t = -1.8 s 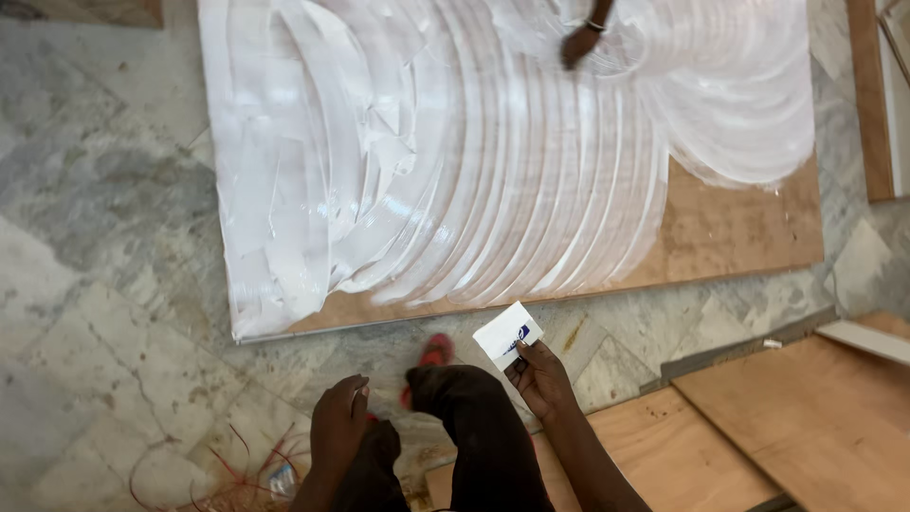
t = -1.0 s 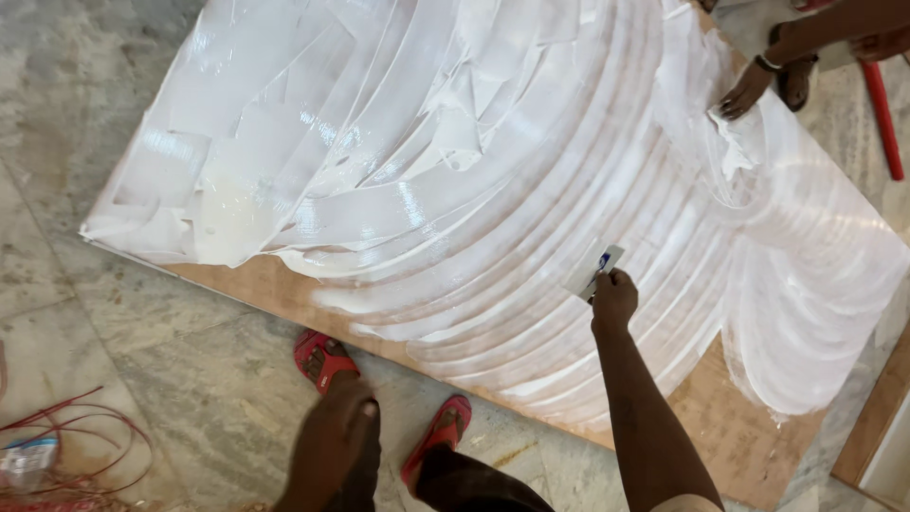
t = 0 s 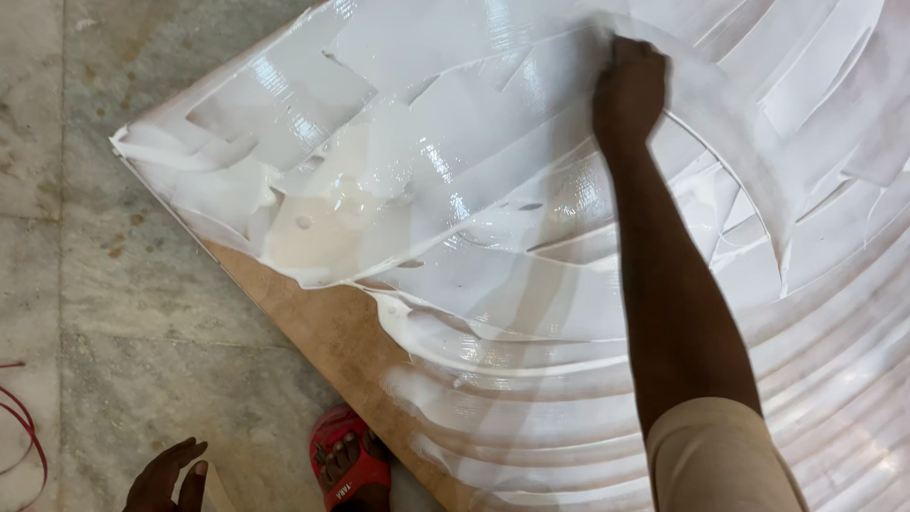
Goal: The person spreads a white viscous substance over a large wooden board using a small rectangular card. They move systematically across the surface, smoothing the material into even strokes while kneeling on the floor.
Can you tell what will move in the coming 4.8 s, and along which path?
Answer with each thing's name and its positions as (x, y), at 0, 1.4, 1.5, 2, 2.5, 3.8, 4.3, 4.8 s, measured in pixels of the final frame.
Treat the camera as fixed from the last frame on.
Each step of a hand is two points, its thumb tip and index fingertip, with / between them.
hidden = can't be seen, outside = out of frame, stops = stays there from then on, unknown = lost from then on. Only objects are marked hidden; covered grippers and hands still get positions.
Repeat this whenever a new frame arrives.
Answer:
small white spreader card with blue logo: (603, 43) outside outside (827, 387) (518, 167) (777, 340) (578, 255) outside
left hand: (200, 457)/(197, 445) outside outside outside (530, 421)/(536, 397) (626, 452)/(647, 423) (550, 417)/(560, 385) outside/(733, 499)
right hand: (611, 67)/(615, 36) outside outside (817, 397)/(811, 401) (562, 188)/(560, 178) (766, 353)/(761, 351) (603, 262)/(592, 255) outside

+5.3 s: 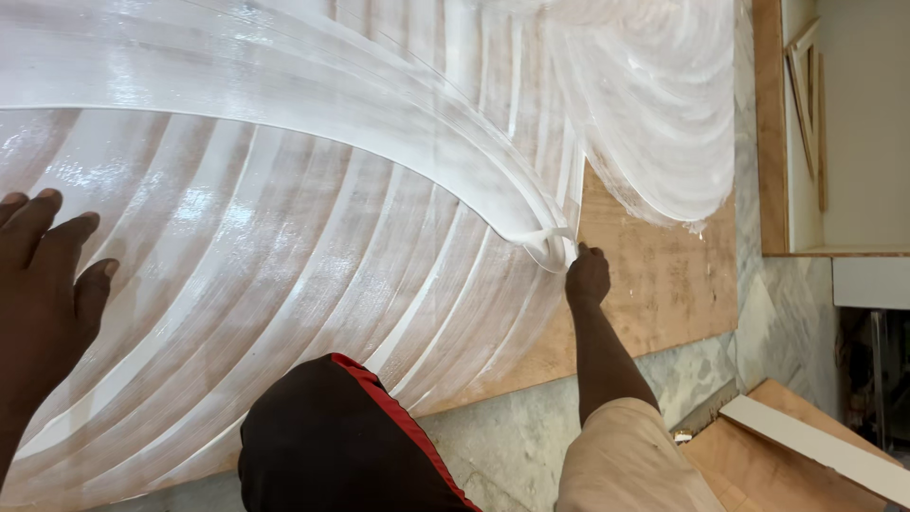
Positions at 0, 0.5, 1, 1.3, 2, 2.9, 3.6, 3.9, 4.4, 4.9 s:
small white spreader card with blue logo: (572, 250) (525, 229) outside outside outside outside outside outside outside (215, 150)
left hand: (105, 261)/(81, 236) outside outside unknown
right hand: (577, 257)/(576, 255) (522, 245)/(529, 245) (203, 35)/(218, 36) outside outside outside outside outside outside (241, 140)/(217, 141)

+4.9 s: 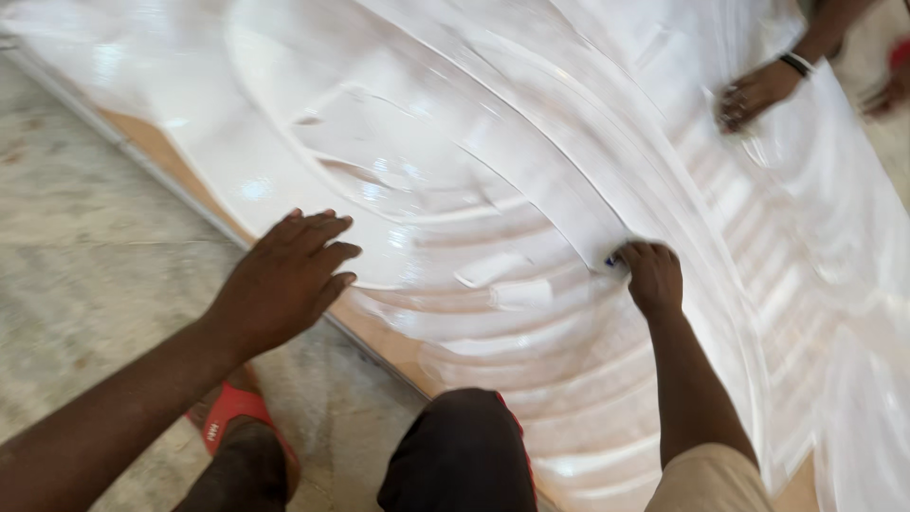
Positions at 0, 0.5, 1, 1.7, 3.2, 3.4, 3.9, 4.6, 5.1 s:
small white spreader card with blue logo: (614, 257) (649, 406) (446, 108) (677, 327) (321, 92) (501, 173) (692, 450) (502, 186) (414, 89)
left hand: (347, 280)/(350, 252) (427, 287)/(436, 260) (330, 255)/(336, 228) (508, 270)/(513, 248) (308, 164)/(290, 103) (449, 208)/(459, 155) (603, 352)/(635, 323) (434, 172)/(440, 123) (398, 135)/(400, 89)
right hand: (637, 265)/(620, 254) (632, 434)/(634, 420) (471, 112)/(455, 101) (690, 340)/(682, 329) (342, 80)/(343, 83) (516, 185)/(507, 179) (709, 474)/(704, 462) (525, 194)/(521, 185) (431, 98)/(430, 98)

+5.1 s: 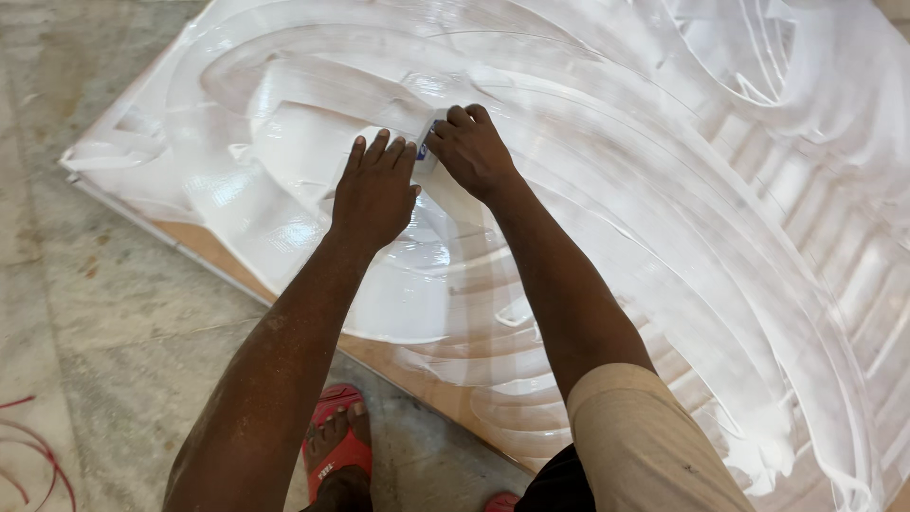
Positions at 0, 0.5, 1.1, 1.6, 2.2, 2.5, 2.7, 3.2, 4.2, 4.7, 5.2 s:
small white spreader card with blue logo: (428, 142) (750, 374) (652, 398) (371, 162) (269, 125) (436, 177) (568, 243) (756, 459) (461, 176) (628, 261) outside
left hand: (419, 189)/(414, 147) (674, 341)/(690, 314) (653, 382)/(675, 354) (360, 181)/(364, 185) (278, 159)/(278, 158) (449, 215)/(442, 214) (576, 283)/(567, 278) (731, 486)/(733, 477) (468, 224)/(457, 198) (608, 322)/(613, 282) (717, 489)/(740, 460)
right hand: (446, 147)/(445, 147) (760, 391)/(752, 378) (651, 427)/(657, 404) (392, 171)/(382, 160) (297, 135)/(287, 128) (452, 196)/(441, 184) (579, 262)/(566, 247) (759, 486)/(758, 461) (478, 200)/(465, 179) (635, 283)/(629, 270) outside

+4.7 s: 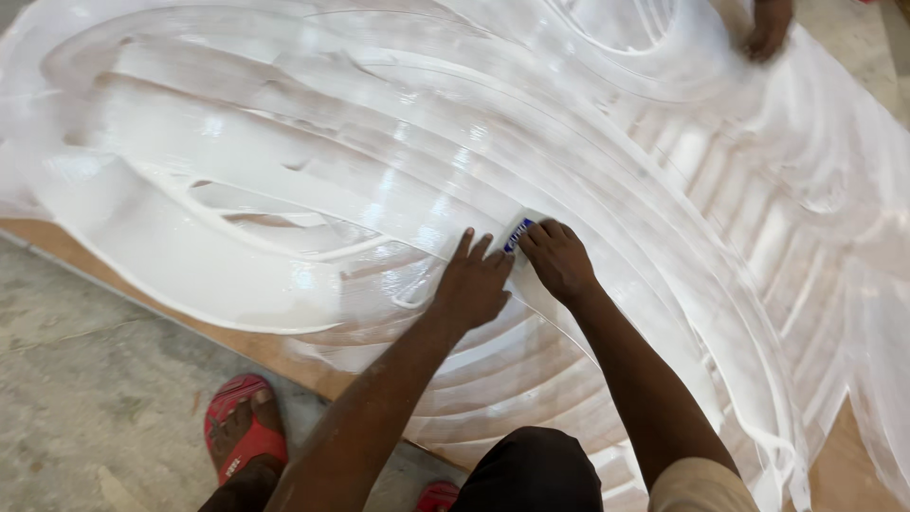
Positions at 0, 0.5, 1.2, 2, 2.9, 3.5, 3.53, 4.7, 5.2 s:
small white spreader card with blue logo: (520, 233) (692, 475) (529, 288) (6, 133) (72, 198) (86, 172) (95, 176) (558, 442) (247, 202)
left hand: (506, 296)/(508, 256) (629, 456)/(650, 424) (465, 341)/(475, 298) outside outside (71, 326)/(34, 281) (77, 331)/(42, 286) (460, 363)/(485, 328) (244, 297)/(228, 248)
right hand: (529, 255)/(523, 243) (703, 509)/(705, 490) (552, 313)/(543, 292) (58, 140)/(29, 124) (115, 214)/(95, 206) (107, 157)/(106, 160) (113, 160)/(112, 161) (567, 456)/(559, 433) (281, 199)/(262, 187)

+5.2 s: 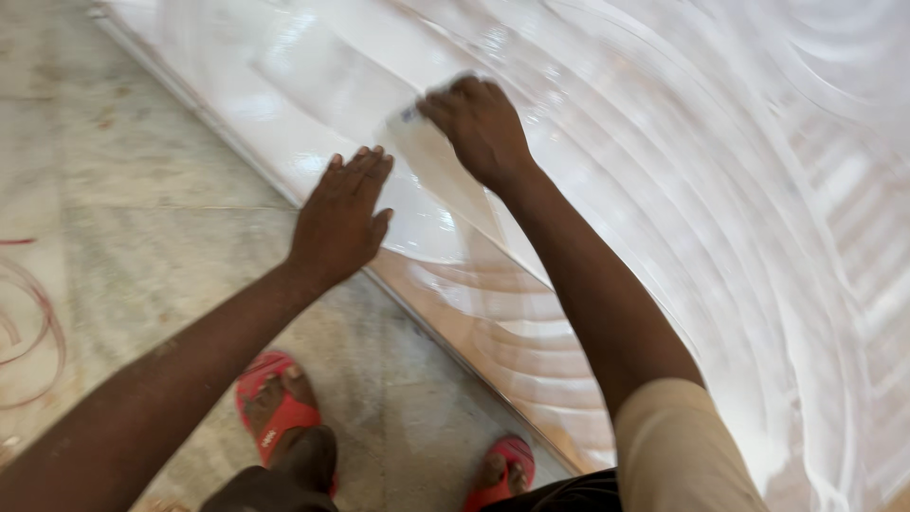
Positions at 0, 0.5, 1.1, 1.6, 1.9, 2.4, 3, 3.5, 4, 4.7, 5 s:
small white spreader card with blue logo: (409, 118) (382, 64) (717, 406) (682, 443) (637, 334) (373, 181) (358, 189) (518, 276) (476, 330) (467, 321) (405, 229)
left hand: (390, 216)/(390, 161) (377, 229)/(376, 172) (623, 361)/(661, 333) (609, 387)/(646, 357) (609, 350)/(631, 320) (330, 194)/(336, 182) (342, 213)/(344, 203) (493, 278)/(512, 265) (445, 335)/(465, 321) (438, 313)/(454, 307) (397, 265)/(409, 241)
right hand: (444, 124)/(427, 106) (418, 66)/(404, 59) (726, 426)/(713, 404) (676, 469)/(682, 443) (643, 343)/(641, 333) (417, 198)/(397, 172) (425, 235)/(394, 196) (550, 291)/(548, 261) (550, 299)/(549, 276) (539, 328)/(536, 310) (531, 343)/(527, 327)

